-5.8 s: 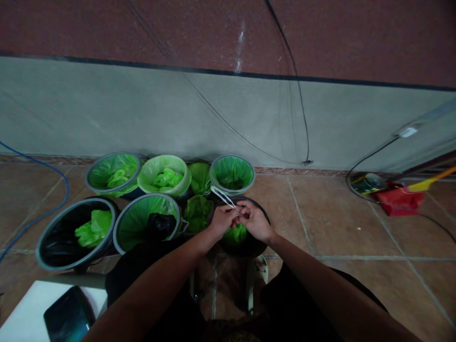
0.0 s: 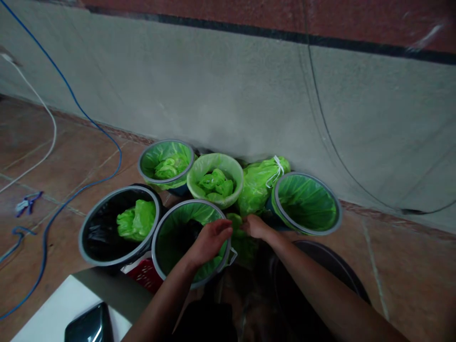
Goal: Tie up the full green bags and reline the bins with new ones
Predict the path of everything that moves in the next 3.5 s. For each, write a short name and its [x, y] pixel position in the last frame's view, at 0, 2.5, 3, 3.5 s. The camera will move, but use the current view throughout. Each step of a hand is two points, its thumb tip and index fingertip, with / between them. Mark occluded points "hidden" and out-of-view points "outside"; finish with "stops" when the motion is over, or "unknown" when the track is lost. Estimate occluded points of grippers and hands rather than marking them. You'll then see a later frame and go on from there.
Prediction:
empty green bin liner: [241, 237] [405, 297] [426, 292] [374, 258]
left hand: [235, 231]/[236, 225] [331, 236]/[301, 217] [297, 199]/[279, 176] [250, 188]/[247, 172]
right hand: [240, 229]/[243, 233] outside outside outside

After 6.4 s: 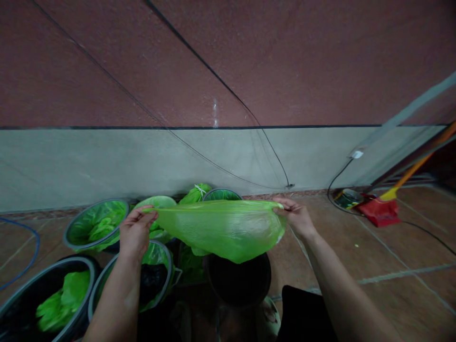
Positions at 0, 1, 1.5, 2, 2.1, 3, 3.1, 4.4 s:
empty green bin liner: [222, 226] [219, 229] [233, 206] [237, 214] [228, 219] [272, 241] [272, 239] [241, 228]
left hand: [157, 212]/[152, 210] [153, 215]/[150, 216] [155, 214]/[152, 215] [169, 225]/[170, 223] [169, 225]/[170, 219] [222, 235]/[228, 233] [223, 235]/[228, 235] [183, 210]/[181, 209]
right hand: [272, 209]/[273, 201] [254, 219]/[252, 223] [279, 202]/[279, 202] [286, 224]/[290, 227] [271, 227]/[274, 229] [238, 248]/[229, 227] [239, 247]/[228, 231] [255, 243]/[248, 234]

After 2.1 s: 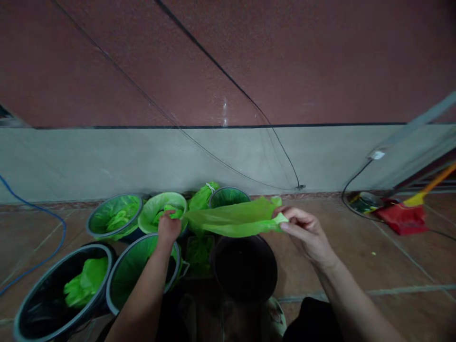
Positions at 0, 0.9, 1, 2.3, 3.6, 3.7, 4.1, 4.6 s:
empty green bin liner: [235, 217] [279, 240] [279, 239] [248, 225] [258, 209] [265, 218] [263, 225] [257, 239]
left hand: [179, 219]/[180, 214] [229, 231]/[234, 230] [230, 232]/[234, 232] [192, 206]/[191, 204] [197, 205]/[191, 208] [198, 207]/[193, 208] [196, 216]/[193, 216] [197, 239]/[200, 227]
right hand: [278, 225]/[281, 228] [245, 245]/[236, 224] [246, 244]/[235, 228] [262, 241]/[255, 232] [312, 235]/[317, 242] [315, 237]/[318, 243] [343, 262]/[343, 249] [331, 271]/[336, 276]

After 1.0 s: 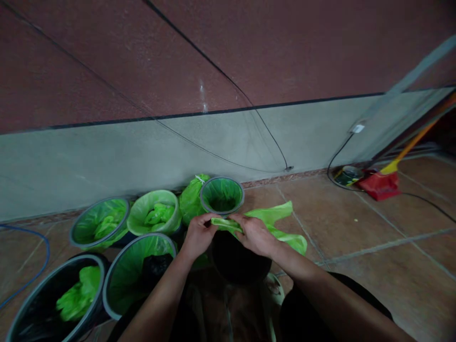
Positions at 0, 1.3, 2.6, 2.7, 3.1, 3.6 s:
empty green bin liner: [269, 222] [238, 214] [244, 197] [253, 204] [252, 212] [246, 227]
left hand: [220, 223]/[225, 222] [178, 202]/[177, 201] [183, 201]/[177, 204] [184, 202]/[179, 204] [183, 213]/[181, 212] [187, 235]/[189, 223]
right hand: [238, 232]/[226, 218] [254, 227]/[246, 219] [299, 216]/[304, 221] [302, 217]/[306, 222] [329, 237]/[329, 223] [318, 248]/[323, 251]

